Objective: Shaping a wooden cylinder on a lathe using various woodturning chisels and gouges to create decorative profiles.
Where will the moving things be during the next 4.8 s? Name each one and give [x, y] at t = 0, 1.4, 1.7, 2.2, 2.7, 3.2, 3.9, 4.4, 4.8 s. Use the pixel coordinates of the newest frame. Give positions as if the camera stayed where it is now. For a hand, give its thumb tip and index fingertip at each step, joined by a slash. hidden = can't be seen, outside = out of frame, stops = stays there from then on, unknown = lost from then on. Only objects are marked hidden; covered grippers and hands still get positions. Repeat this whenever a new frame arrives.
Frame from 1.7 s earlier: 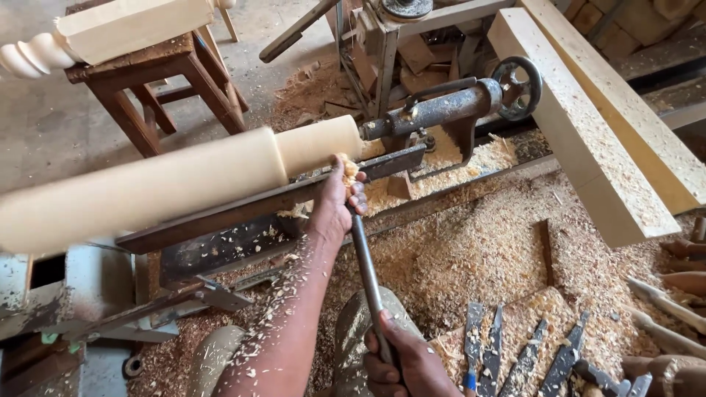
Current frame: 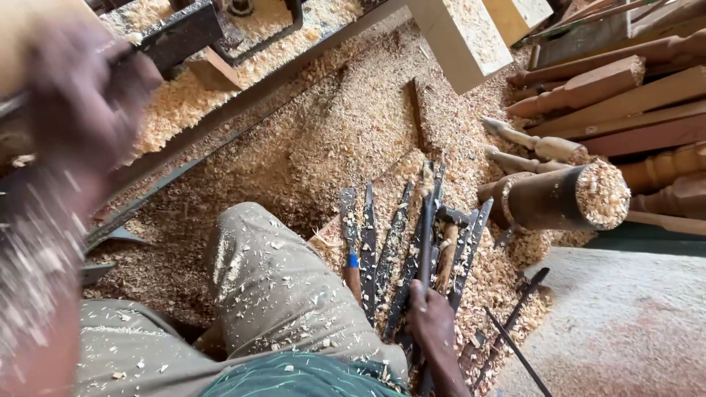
flat dark steel chisel: [463, 270] [463, 270] [457, 279] [488, 271] [325, 119] [156, 136] [131, 153] [173, 119] [152, 141]
left hand: [136, 86]/[106, 86] [70, 353]/[85, 339] [93, 361]/[110, 350] [234, 283]/[233, 283] [310, 147]/[298, 129] [43, 39]/[106, 54] [35, 28]/[91, 49] [28, 32]/[96, 50] [35, 33]/[89, 50]
right hand: [416, 285]/[410, 305] [480, 215]/[486, 224] [467, 210]/[475, 213] [547, 217]/[536, 219] [258, 178]/[243, 167] [236, 189]/[224, 144] [153, 195]/[163, 146] [198, 139]/[192, 106] [164, 174]/[171, 132]

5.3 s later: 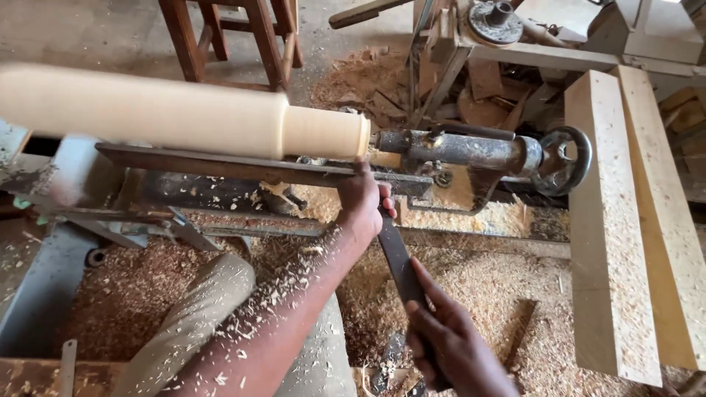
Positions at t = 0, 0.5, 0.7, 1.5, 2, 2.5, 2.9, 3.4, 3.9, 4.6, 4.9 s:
flat dark steel chisel: [404, 276] [401, 262] [397, 262] [392, 265] [423, 257] [420, 258] [391, 260] [409, 259] [421, 256] [468, 371] outside
left hand: [363, 154]/[380, 176] [365, 154]/[377, 167] [363, 156]/[375, 169] [373, 156]/[379, 166] [362, 159]/[378, 176] [363, 159]/[376, 172] [365, 157]/[371, 169] [367, 155]/[377, 169] [354, 164]/[371, 177] [414, 275]/[419, 279] [343, 342]/[363, 321]
right hand: [410, 300]/[417, 262] [403, 293]/[410, 261] [399, 295]/[409, 262] [390, 301]/[406, 263] [430, 288]/[425, 255] [429, 290]/[426, 257] [390, 300]/[401, 265] [409, 297]/[414, 259] [430, 293]/[422, 258] [429, 384]/outside outside

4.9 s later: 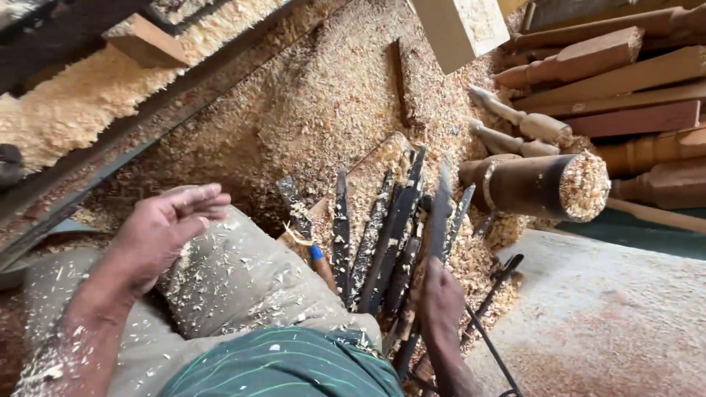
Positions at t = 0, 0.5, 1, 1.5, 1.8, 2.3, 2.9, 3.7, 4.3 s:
flat dark steel chisel: [434, 256] [419, 281] [419, 281] hidden hidden hidden hidden hidden hidden
flat dark pointed skew chisel: [341, 237] [341, 237] [397, 244] [428, 225] [277, 179] [155, 150] [210, 92] [208, 89] [189, 121]
wood-handled chisel with blue band: [312, 245] [312, 245] [316, 240] [343, 254] hidden hidden hidden hidden hidden
left hand: [204, 221]/[216, 188] [170, 243]/[176, 226] [307, 253]/[307, 236] [340, 275]/[332, 256] [237, 132]/[259, 144] [7, 16]/[67, 31] outside/[54, 28] outside/[50, 28] [2, 9]/[63, 21]
right hand: [434, 261]/[421, 284] [384, 243]/[391, 250] [403, 231]/[398, 236] [428, 205]/[430, 205] [296, 205]/[300, 177] [138, 190]/[144, 130] [203, 99]/[171, 65] [198, 90]/[168, 60] [193, 141]/[179, 100]

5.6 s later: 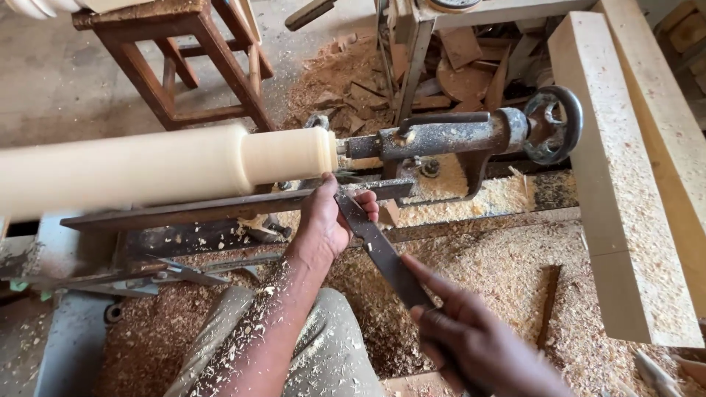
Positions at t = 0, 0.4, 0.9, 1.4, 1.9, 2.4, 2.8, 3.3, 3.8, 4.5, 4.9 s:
flat dark pointed skew chisel: [394, 268] [369, 282] [384, 278] [377, 273] [383, 268] [353, 274] [394, 271] [356, 276] [372, 272] [373, 275] [382, 277]
left hand: [324, 174]/[341, 179] [335, 169]/[357, 185] [332, 171]/[344, 172] [335, 169]/[350, 178] [334, 168]/[351, 176] [338, 170]/[349, 181] [335, 172]/[349, 177] [331, 173]/[360, 193] [334, 168]/[350, 177] [340, 168]/[363, 187] [334, 174]/[343, 177]
right hand: [417, 314]/[407, 269] [370, 327]/[379, 273] [388, 319]/[390, 272] [380, 317]/[384, 271] [389, 305]/[393, 260] [348, 338]/[368, 285] [410, 316]/[409, 270] [357, 339]/[373, 289] [379, 331]/[390, 281] [368, 323]/[381, 274] [394, 331]/[394, 281]

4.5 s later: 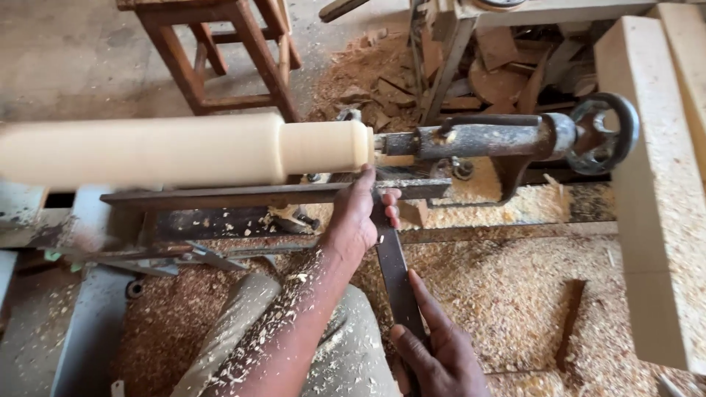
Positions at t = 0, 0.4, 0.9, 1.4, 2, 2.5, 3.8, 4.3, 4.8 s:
flat dark pointed skew chisel: [396, 278] [405, 280] [380, 283] [387, 284] [374, 284] [380, 280] [378, 282] [380, 280] [388, 270]
left hand: [366, 165]/[387, 186] [360, 171]/[368, 175] [354, 173]/[376, 191] [359, 174]/[382, 190] [343, 175]/[373, 194] [345, 169]/[359, 174] [341, 171]/[358, 178] [346, 169]/[357, 173] [339, 169]/[356, 177]
right hand: [393, 328]/[406, 277] [418, 337]/[418, 286] [384, 341]/[393, 287] [392, 348]/[403, 294] [373, 349]/[390, 292] [373, 337]/[392, 287] [375, 342]/[391, 288] [379, 339]/[398, 285] [394, 333]/[405, 281]

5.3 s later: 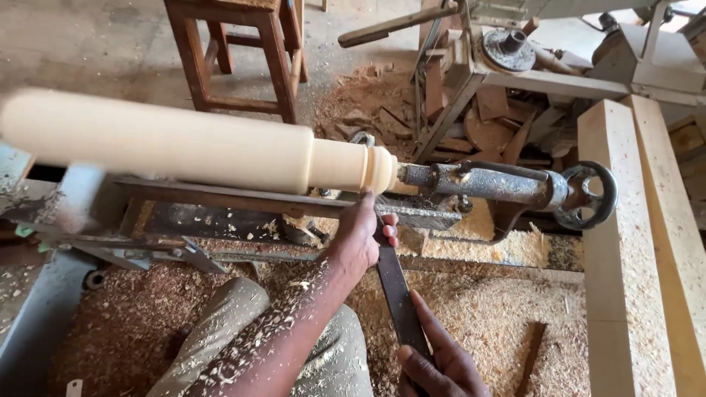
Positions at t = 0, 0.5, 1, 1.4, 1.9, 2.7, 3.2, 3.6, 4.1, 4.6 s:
flat dark pointed skew chisel: [397, 296] [386, 294] [350, 303] [372, 295] [379, 296] [388, 287] [390, 294] [406, 293] [399, 295] [375, 304]
left hand: [367, 188]/[378, 198] [378, 193]/[385, 201] [378, 197]/[379, 206] [365, 189]/[373, 201] [367, 189]/[374, 200] [357, 184]/[371, 197] [365, 189]/[376, 199] [359, 191]/[367, 198] [358, 192]/[366, 194] [366, 193]/[375, 203]
right hand: [401, 355]/[410, 302] [382, 360]/[406, 310] [321, 352]/[372, 295] [367, 358]/[394, 309] [375, 356]/[400, 308] [392, 346]/[406, 302] [392, 356]/[405, 304] [420, 347]/[418, 300] [412, 346]/[414, 301] [369, 365]/[391, 312]

